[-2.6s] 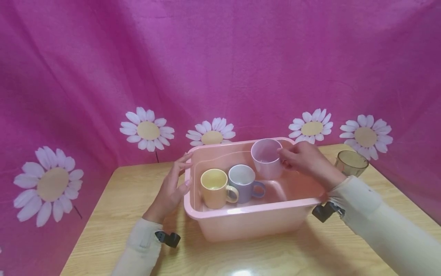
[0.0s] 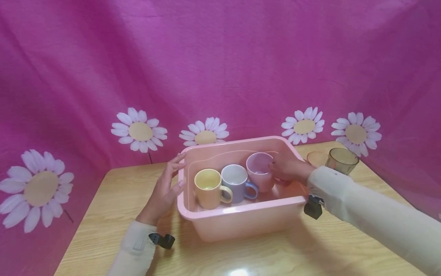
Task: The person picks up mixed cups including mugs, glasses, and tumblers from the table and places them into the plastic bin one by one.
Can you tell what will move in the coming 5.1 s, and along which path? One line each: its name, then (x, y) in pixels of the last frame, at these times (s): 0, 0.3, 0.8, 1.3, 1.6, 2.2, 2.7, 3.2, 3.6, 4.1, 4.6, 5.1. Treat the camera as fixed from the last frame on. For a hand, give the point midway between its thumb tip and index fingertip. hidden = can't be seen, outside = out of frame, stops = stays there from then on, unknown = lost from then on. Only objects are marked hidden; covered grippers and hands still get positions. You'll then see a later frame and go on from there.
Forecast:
pink mug: (261, 171) (261, 174) (261, 178) stops
right hand: (266, 161) (268, 161) (269, 168) (269, 172) (269, 172) (264, 173) (257, 167) (258, 156) (258, 157) (258, 152) (259, 149) (264, 150)

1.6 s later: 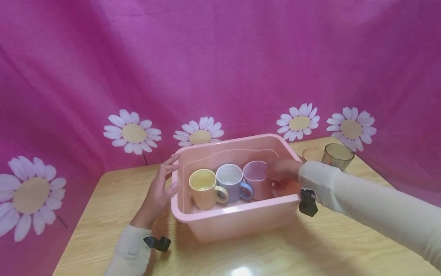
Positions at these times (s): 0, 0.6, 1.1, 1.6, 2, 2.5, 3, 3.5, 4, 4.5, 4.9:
right hand: (265, 171) (259, 171) (252, 166) (253, 155) (253, 156) (252, 150) (253, 147) (258, 148) (266, 144) (277, 143) (289, 142)

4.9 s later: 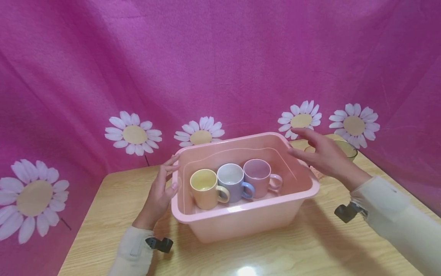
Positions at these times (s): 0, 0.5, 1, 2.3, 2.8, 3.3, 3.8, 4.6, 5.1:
right hand: (289, 141) (301, 144) (305, 151) (308, 161) (306, 161) (303, 161) (301, 160) (299, 158) (297, 159)

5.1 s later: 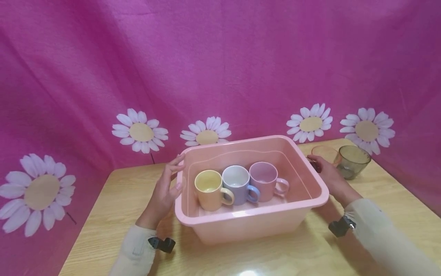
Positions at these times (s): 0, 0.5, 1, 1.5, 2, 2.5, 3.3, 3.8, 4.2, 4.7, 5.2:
smoky gray glass tumbler: (314, 166) (314, 165) (313, 167) (313, 165) (313, 165) (310, 162) (308, 158) (310, 155) (313, 155) (317, 154) (319, 152)
right hand: (305, 163) (304, 163) (305, 165) (304, 165) (306, 164) (307, 161) (310, 156) (314, 153) (316, 150) (322, 147) (326, 145)

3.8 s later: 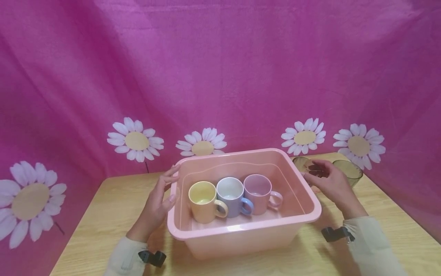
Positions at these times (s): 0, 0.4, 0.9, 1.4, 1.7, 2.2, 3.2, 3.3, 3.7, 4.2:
smoky gray glass tumbler: (303, 167) (306, 167) (310, 167) (313, 165) (314, 163) (318, 161) (329, 154) (329, 153) (326, 152) (321, 154)
right hand: (307, 165) (310, 163) (315, 160) (319, 158) (321, 157) (326, 154) (338, 151) (338, 151) (336, 151) (331, 153)

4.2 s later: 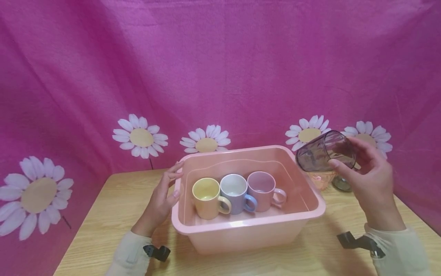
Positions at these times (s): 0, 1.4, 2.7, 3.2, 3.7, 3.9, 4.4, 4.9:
smoky gray glass tumbler: (326, 152) (292, 165) (273, 159) (268, 157) (256, 150) (251, 150) (236, 152) (221, 157)
right hand: (336, 150) (300, 162) (276, 154) (270, 152) (259, 145) (254, 144) (238, 147) (225, 149)

